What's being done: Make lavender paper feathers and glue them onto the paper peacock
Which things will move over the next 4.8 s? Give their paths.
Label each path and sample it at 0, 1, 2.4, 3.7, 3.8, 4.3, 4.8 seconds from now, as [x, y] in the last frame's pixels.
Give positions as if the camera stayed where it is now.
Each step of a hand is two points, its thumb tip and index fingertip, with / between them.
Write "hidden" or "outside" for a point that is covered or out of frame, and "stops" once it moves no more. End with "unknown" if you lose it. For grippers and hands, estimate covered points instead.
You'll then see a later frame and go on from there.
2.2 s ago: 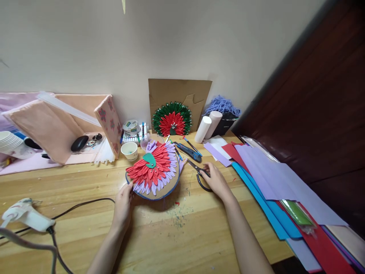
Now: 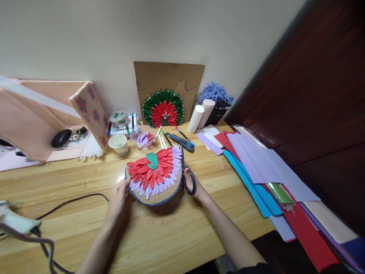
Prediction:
red and lavender paper peacock: [154, 175] [133, 179] hidden [168, 178] [168, 176] [147, 170] [149, 179]
black scissors: [186, 174] [178, 186] [184, 186] [198, 165] [205, 167] [191, 189] [191, 189]
left hand: [131, 179]/[132, 185] [107, 174]/[112, 175] unknown
right hand: [186, 169]/[174, 180] [177, 184]/[177, 191] [189, 187]/[182, 194] [196, 164]/[199, 166] [196, 166]/[197, 167] [178, 168]/[170, 169] [165, 162]/[166, 164]

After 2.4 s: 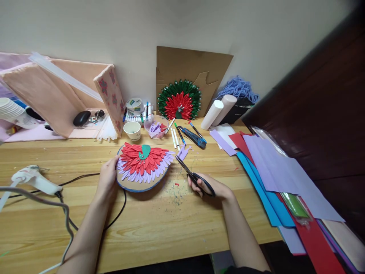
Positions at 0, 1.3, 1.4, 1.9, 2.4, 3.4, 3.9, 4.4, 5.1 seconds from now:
red and lavender paper peacock: hidden [178, 168] [178, 167] [158, 158] [159, 166] [144, 160] [146, 163] [137, 175] [138, 171]
black scissors: [194, 178] [209, 160] [216, 163] [205, 164] stops
right hand: [199, 181]/[190, 186] [206, 160]/[209, 162] [206, 162]/[207, 163] [189, 161]/[180, 161] [176, 153]/[177, 156] [159, 140]/[154, 139] [158, 143]/[155, 144] [153, 154]/[154, 153] [154, 156]/[155, 159]

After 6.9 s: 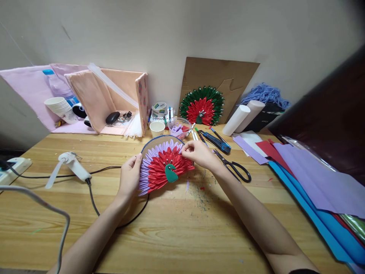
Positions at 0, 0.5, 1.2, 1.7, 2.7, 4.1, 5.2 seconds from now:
red and lavender paper peacock: [164, 164] [164, 164] [164, 163] [165, 164] [165, 163] [166, 165] [169, 172]
right hand: [184, 154]/[183, 156] [182, 153]/[181, 156] [183, 153]/[182, 155] [182, 151]/[181, 151] [187, 152]/[189, 156] [187, 148]/[187, 149] [173, 157]/[174, 158]

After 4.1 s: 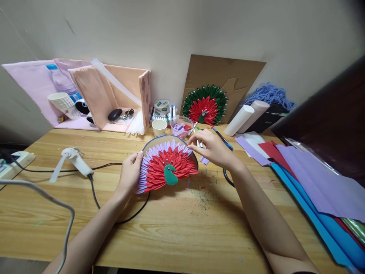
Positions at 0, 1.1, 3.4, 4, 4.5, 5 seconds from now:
red and lavender paper peacock: [168, 163] [170, 170] [166, 164] stops
right hand: [190, 146]/[189, 147] [175, 155]/[176, 156] unknown

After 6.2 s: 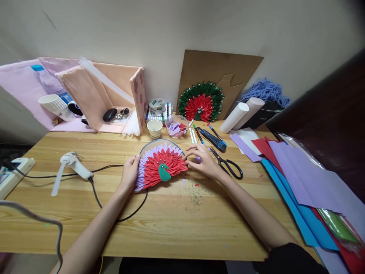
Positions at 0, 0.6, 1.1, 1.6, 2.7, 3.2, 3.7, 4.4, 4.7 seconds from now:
right hand: [187, 161]/[186, 160] [186, 163]/[184, 164] [186, 164]/[184, 165] stops

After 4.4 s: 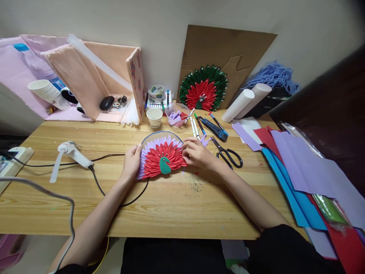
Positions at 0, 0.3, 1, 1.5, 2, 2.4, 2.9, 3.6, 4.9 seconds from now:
black scissors: [226, 153] [226, 153] [226, 153] [226, 153] [230, 152] [225, 153] [229, 146] [247, 145] [232, 156]
small lavender paper piece: [205, 141] [205, 141] [205, 141] [205, 141] [205, 141] [211, 141] [219, 131] [229, 138] [217, 132]
left hand: [143, 145]/[144, 153] [141, 144]/[143, 152] [142, 144]/[144, 152] [140, 144]/[141, 151] [150, 138]/[148, 145] [201, 142]/[196, 142] [212, 132]/[209, 136] [231, 142]/[222, 139] [218, 132]/[212, 136]
right hand: [184, 154]/[184, 158] [186, 153]/[186, 156] [186, 154]/[185, 156] [187, 144]/[186, 147] [214, 147]/[211, 146] [224, 157]/[225, 152] [226, 152]/[227, 150] [226, 147]/[230, 148] [241, 153]/[208, 161]

